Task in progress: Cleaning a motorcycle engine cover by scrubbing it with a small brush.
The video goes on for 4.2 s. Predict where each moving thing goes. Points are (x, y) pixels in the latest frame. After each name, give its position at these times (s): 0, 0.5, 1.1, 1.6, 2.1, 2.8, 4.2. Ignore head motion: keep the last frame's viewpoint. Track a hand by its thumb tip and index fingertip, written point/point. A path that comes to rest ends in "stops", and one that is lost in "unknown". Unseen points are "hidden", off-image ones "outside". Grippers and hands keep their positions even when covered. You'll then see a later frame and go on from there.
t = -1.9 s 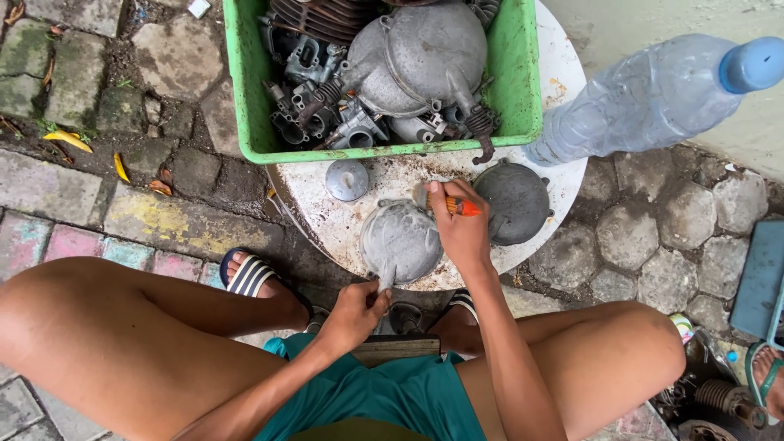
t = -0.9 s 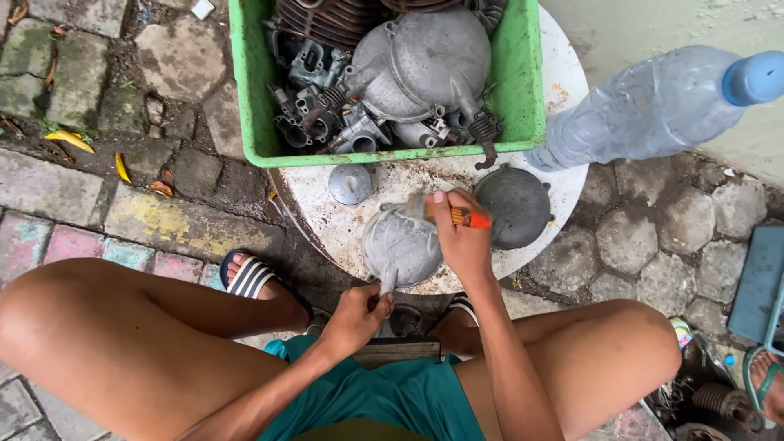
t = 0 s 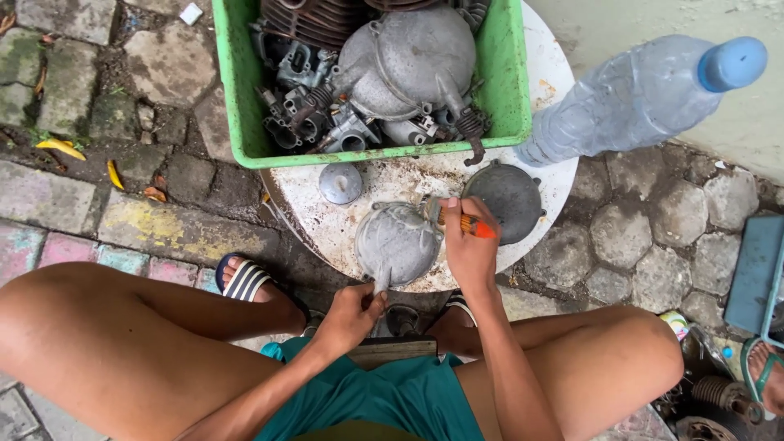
small brush with orange handle: (458, 220) (457, 226) (461, 227) (466, 229) (473, 237) stops
right hand: (459, 195)/(440, 200) (448, 205)/(436, 212) (457, 221)/(439, 221) (464, 220)/(446, 217) (472, 214)/(451, 213) (452, 224)/(449, 212) (451, 229)/(445, 224)

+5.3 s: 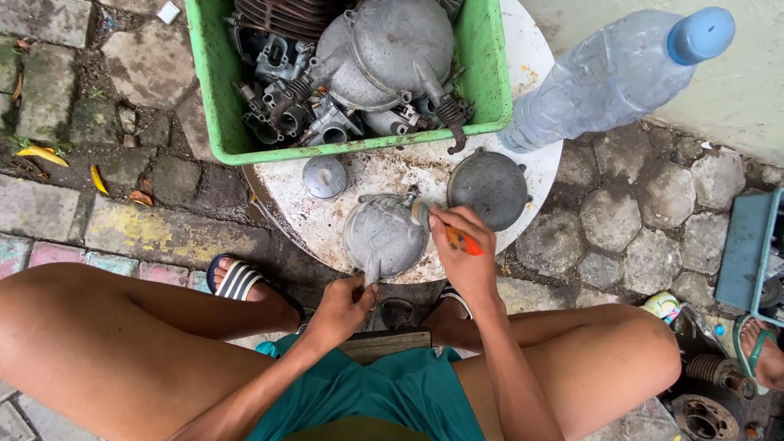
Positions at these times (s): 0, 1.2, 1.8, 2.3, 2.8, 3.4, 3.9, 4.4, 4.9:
small brush with orange handle: (448, 232) (450, 239) (452, 235) (451, 232) (453, 235) (454, 242) (453, 250) (457, 245) (444, 240)
right hand: (436, 217)/(428, 209) (431, 225)/(427, 214) (437, 219)/(431, 210) (434, 222)/(430, 212) (438, 221)/(433, 214) (442, 224)/(434, 218) (439, 234)/(431, 232) (448, 228)/(436, 223) (434, 223)/(425, 221)

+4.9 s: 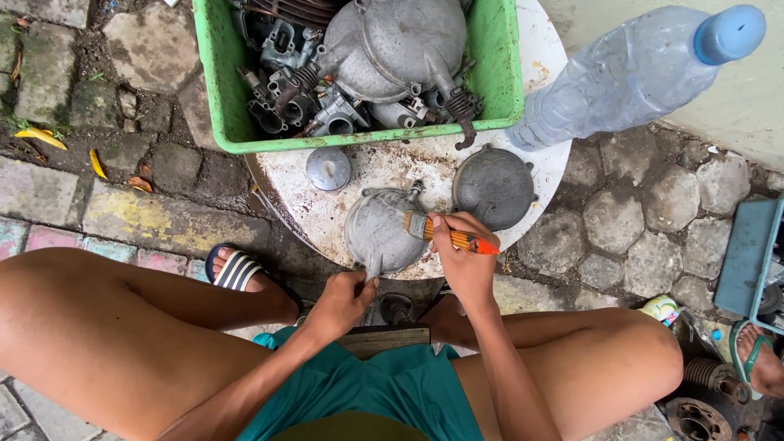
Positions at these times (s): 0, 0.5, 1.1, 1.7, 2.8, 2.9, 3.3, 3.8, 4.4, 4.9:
small brush with orange handle: (450, 235) (405, 244) (432, 223) (431, 224) (367, 248) (371, 253) (424, 244) (424, 261) (439, 285) (456, 289)
left hand: (372, 284)/(365, 277) (373, 280)/(365, 275) (372, 282)/(365, 275) (372, 282)/(364, 276) (374, 282)/(371, 281) (373, 282)/(372, 283) (372, 283)/(367, 275) (374, 287)/(364, 276) (374, 281)/(375, 292) (376, 267)/(369, 305)
right hand: (440, 217)/(430, 215) (392, 224)/(381, 219) (416, 205)/(413, 193) (417, 211)/(414, 199) (348, 236)/(341, 249) (349, 242)/(346, 258) (411, 231)/(404, 242) (412, 252)/(405, 258) (434, 270)/(424, 270) (458, 274)/(445, 276)

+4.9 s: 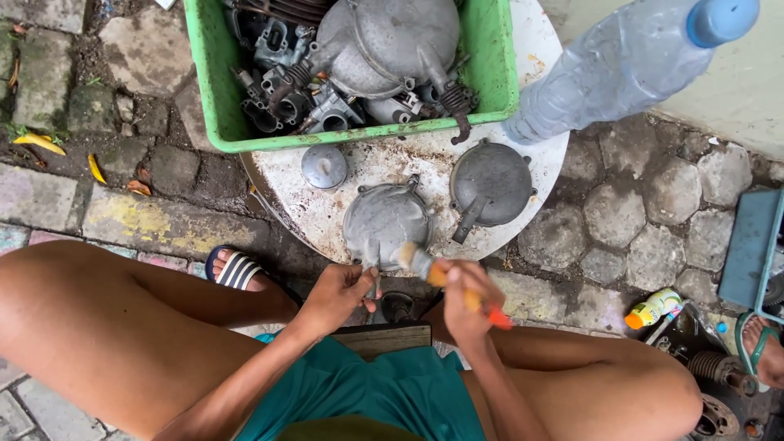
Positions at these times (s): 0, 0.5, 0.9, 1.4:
small brush with orange handle: (453, 284) (466, 258) (455, 240) (444, 229)
left hand: (373, 264)/(366, 303) (373, 272)/(372, 302) (363, 282)/(357, 275) (366, 276)/(359, 302)
right hand: (455, 269)/(442, 272) (463, 241)/(449, 244) (439, 219)/(436, 209) (423, 222)/(423, 205)

